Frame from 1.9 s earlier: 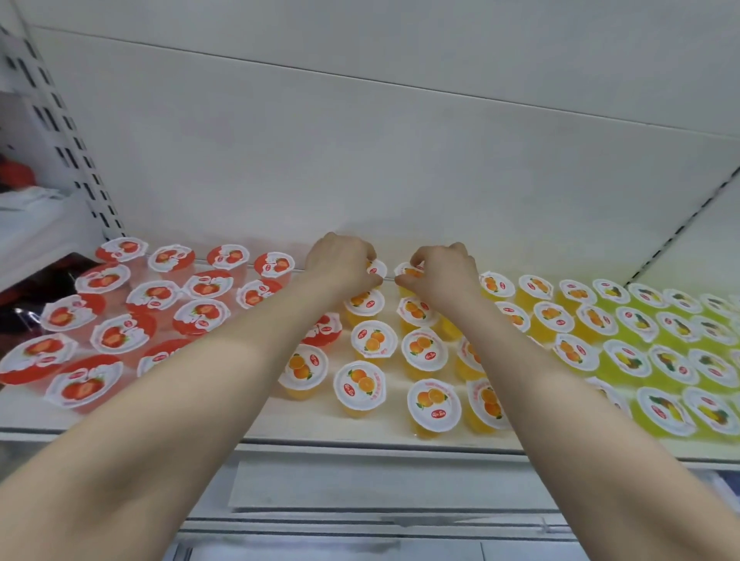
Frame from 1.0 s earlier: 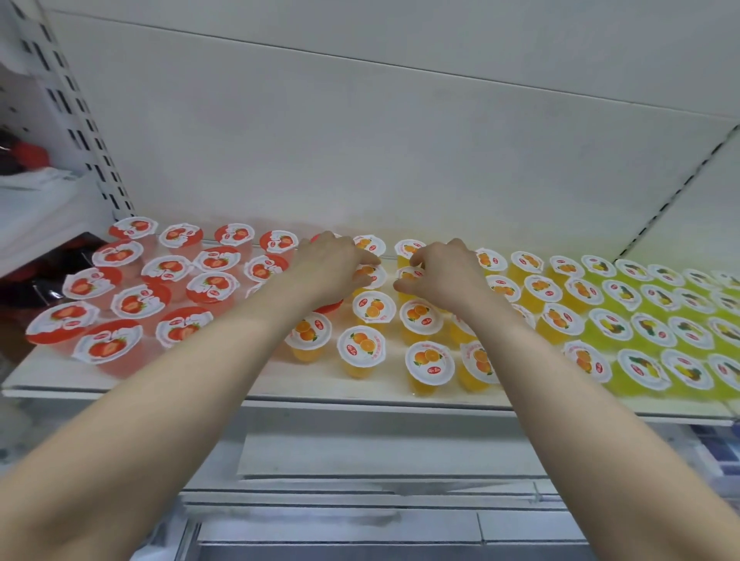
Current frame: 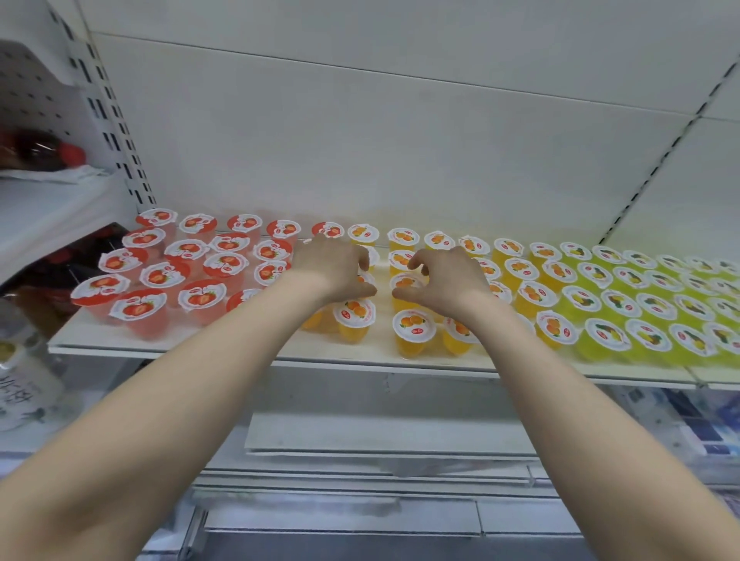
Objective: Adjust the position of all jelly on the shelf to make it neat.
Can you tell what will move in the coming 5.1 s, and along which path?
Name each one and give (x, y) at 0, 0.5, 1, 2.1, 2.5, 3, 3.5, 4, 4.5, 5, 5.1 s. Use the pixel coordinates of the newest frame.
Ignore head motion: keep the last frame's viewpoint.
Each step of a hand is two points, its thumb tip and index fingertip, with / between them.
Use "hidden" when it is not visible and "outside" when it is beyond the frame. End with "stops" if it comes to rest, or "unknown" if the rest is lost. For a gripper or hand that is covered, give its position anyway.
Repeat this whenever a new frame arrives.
left hand: (377, 287)/(365, 267) (377, 334)/(359, 298) (359, 333)/(341, 292) (261, 322)/(251, 290) (260, 264)/(257, 252) (284, 277)/(279, 258) (278, 223)/(269, 211) (294, 222)/(284, 213) (281, 234)/(277, 225) (236, 232)/(243, 217) (219, 229)/(225, 211)
right hand: (392, 285)/(409, 267) (405, 344)/(407, 311) (394, 323)/(402, 293) (292, 329)/(306, 307) (298, 272)/(319, 259) (292, 264)/(316, 261) (313, 219)/(331, 213) (311, 220)/(331, 220) (294, 245)/(319, 239) (297, 230)/(317, 222) (284, 225)/(300, 219)

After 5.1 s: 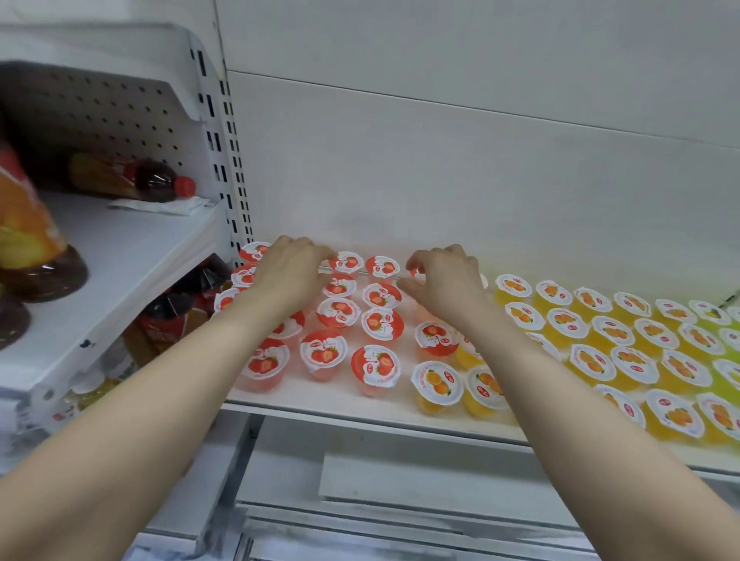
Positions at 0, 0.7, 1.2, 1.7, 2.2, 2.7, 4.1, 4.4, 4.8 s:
left hand: (329, 273)/(332, 252) (313, 268)/(311, 246) (308, 259)/(302, 240) (316, 292)/(305, 272) (295, 299)/(290, 284) (299, 330)/(296, 301) (350, 324)/(349, 299) (349, 320)/(342, 302) (336, 370)/(332, 341)
right hand: (398, 272)/(410, 263) (334, 259)/(355, 257) (335, 251)/(351, 246) (327, 280)/(344, 276) (329, 305)/(347, 300) (317, 315)/(345, 308) (363, 325)/(385, 311) (362, 320)/(379, 308) (357, 380)/(374, 347)

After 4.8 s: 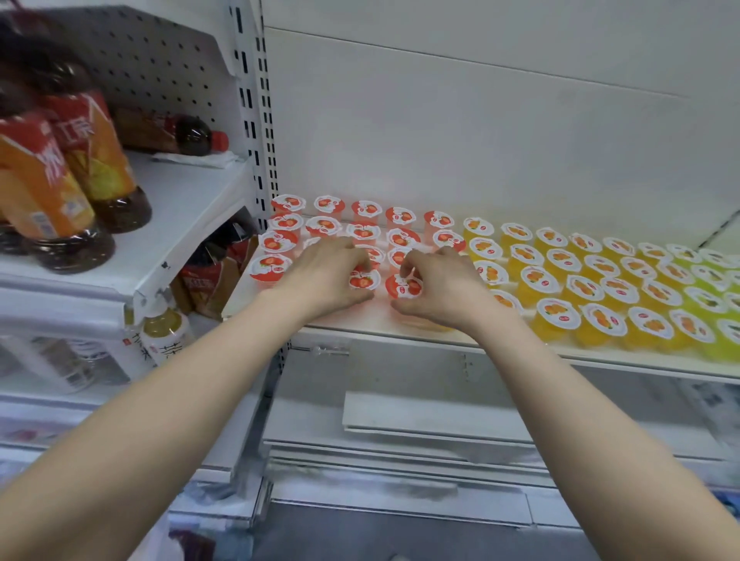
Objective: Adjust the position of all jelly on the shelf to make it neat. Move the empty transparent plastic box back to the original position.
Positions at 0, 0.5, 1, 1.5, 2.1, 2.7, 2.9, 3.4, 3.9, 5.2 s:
red strawberry jelly cup: (269, 268) (269, 268) (269, 268) (274, 270) (268, 281) (265, 282) (265, 282) (265, 282) (265, 282) hidden
left hand: (374, 291)/(367, 270) (368, 301)/(354, 274) (361, 301)/(350, 281) (284, 284)/(277, 254) (275, 290)/(271, 272) (294, 249)/(277, 230) (287, 251)/(274, 233) (294, 224)/(279, 212) (287, 215)/(276, 200) outside
right hand: (391, 300)/(403, 275) (391, 260)/(388, 243) (369, 262)/(360, 245) (338, 260)/(323, 248) (304, 295)/(316, 270) (314, 245)/(319, 243) (314, 247)/(320, 245) (325, 223)/(326, 223) (331, 226)/(334, 213) outside/(130, 534)

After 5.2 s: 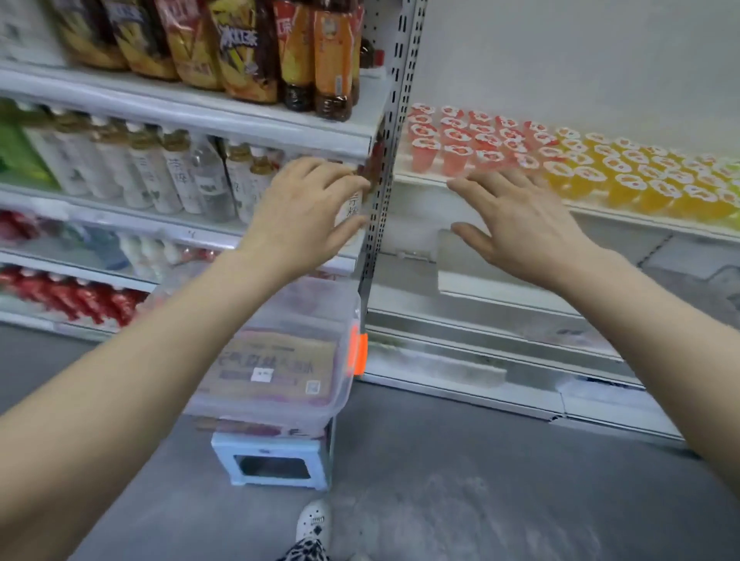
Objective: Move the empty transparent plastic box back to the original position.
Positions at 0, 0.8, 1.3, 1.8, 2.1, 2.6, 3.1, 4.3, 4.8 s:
transparent plastic box with orange latches: (264, 345) (259, 346) (228, 387) outside outside outside hidden hidden hidden
left hand: (363, 217)/(359, 184) (213, 397)/(182, 372) (148, 465)/(123, 457) outside unknown
right hand: (459, 226)/(461, 183) (289, 304)/(278, 273) (239, 314)/(220, 290) outside outside outside unknown

